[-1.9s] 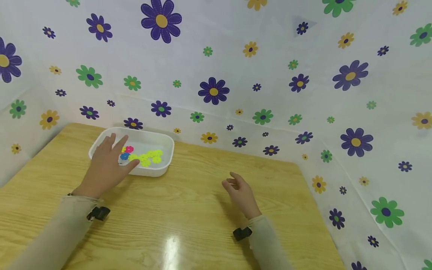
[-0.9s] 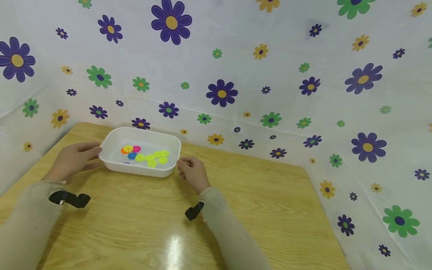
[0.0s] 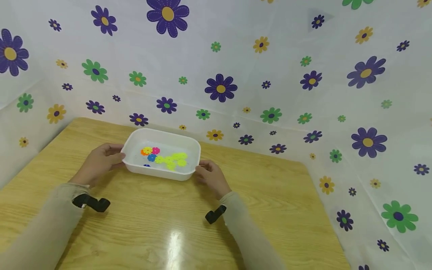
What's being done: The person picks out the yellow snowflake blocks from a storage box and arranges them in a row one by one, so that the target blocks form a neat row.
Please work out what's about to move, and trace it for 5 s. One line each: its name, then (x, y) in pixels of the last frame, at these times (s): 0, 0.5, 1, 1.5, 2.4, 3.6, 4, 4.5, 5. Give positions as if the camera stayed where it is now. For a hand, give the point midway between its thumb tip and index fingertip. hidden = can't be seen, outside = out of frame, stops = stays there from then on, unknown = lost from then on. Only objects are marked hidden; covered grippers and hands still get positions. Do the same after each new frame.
white plastic storage box: (161, 154) (187, 167) (200, 178) (205, 185) stops
yellow snowflake block: (159, 160) (184, 172) (195, 183) (200, 190) (200, 191) (198, 195) (209, 186) (248, 175) (249, 188)
yellow snowflake block: (169, 160) (193, 172) (205, 183) (210, 190) (207, 193) stops
yellow snowflake block: (171, 166) (195, 178) (208, 190) (213, 197) stops
yellow snowflake block: (175, 157) (200, 169) (212, 179) (217, 186) hidden hidden hidden (216, 187) (216, 187)
yellow snowflake block: (183, 156) (206, 168) (218, 178) (223, 185) hidden hidden hidden (222, 185) (222, 185)
left hand: (129, 150) (156, 164) (168, 176) (172, 184) (177, 169) stops
right hand: (199, 164) (223, 174) (236, 186) (241, 193) (210, 180) (201, 190) (214, 182) (250, 173) (253, 185)

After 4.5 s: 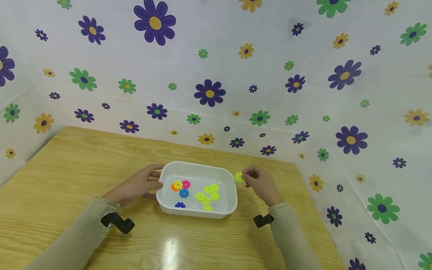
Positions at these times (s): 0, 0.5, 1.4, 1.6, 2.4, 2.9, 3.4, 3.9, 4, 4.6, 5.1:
yellow snowflake block: (240, 177) (241, 190) stops
yellow snowflake block: (200, 197) (200, 197) (200, 197) (200, 197) (200, 197) (198, 197) (199, 196) (197, 198) (197, 198) (216, 184) (250, 189)
right hand: (242, 175) (245, 187) (244, 186) (245, 186) (209, 188) (199, 196) (200, 195) (200, 194) (200, 193) (221, 181) (252, 185)

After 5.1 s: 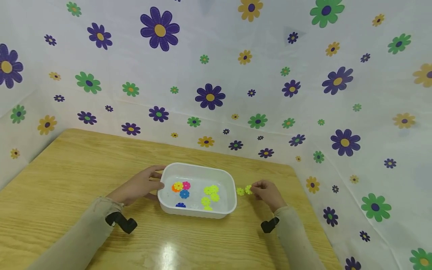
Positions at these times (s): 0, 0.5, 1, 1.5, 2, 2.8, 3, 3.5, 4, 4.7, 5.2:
right hand: (251, 186) (251, 188) (251, 189) (252, 189) (251, 187) (226, 183) (220, 185) (207, 195) (204, 200) (204, 197) (204, 192)

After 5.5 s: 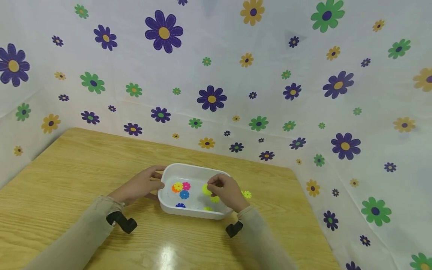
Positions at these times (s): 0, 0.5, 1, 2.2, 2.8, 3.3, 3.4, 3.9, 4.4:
yellow snowflake block: (207, 190) (246, 184) (258, 196) (254, 196) stops
right hand: (210, 184) (247, 180) (260, 191) (257, 193) (257, 193) (252, 183) (247, 180) (222, 177) (208, 187)

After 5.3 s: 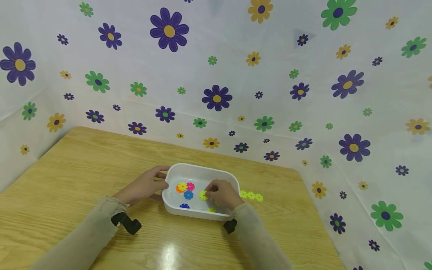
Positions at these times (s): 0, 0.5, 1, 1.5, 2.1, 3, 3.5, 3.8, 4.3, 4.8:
yellow snowflake block: (204, 196) (203, 193) (203, 192) (212, 184) (260, 186) (267, 198) stops
right hand: (207, 192) (207, 189) (207, 188) (216, 180) (261, 183) (268, 196) (268, 196) (271, 194) (264, 185) (236, 179)

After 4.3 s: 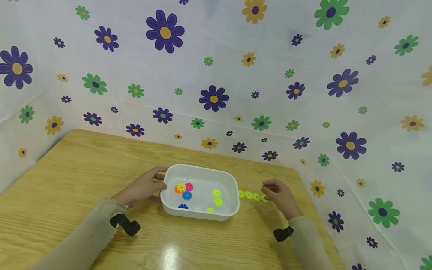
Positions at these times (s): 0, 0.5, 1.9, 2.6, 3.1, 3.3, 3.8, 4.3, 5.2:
yellow snowflake block: (217, 193) (217, 193) (204, 191) (199, 197) (199, 195) (207, 190) (250, 186) (273, 197) (271, 199)
right hand: (262, 184) (234, 178) (205, 190) (203, 194) (204, 191) (211, 186) (253, 183) (275, 194) (273, 196)

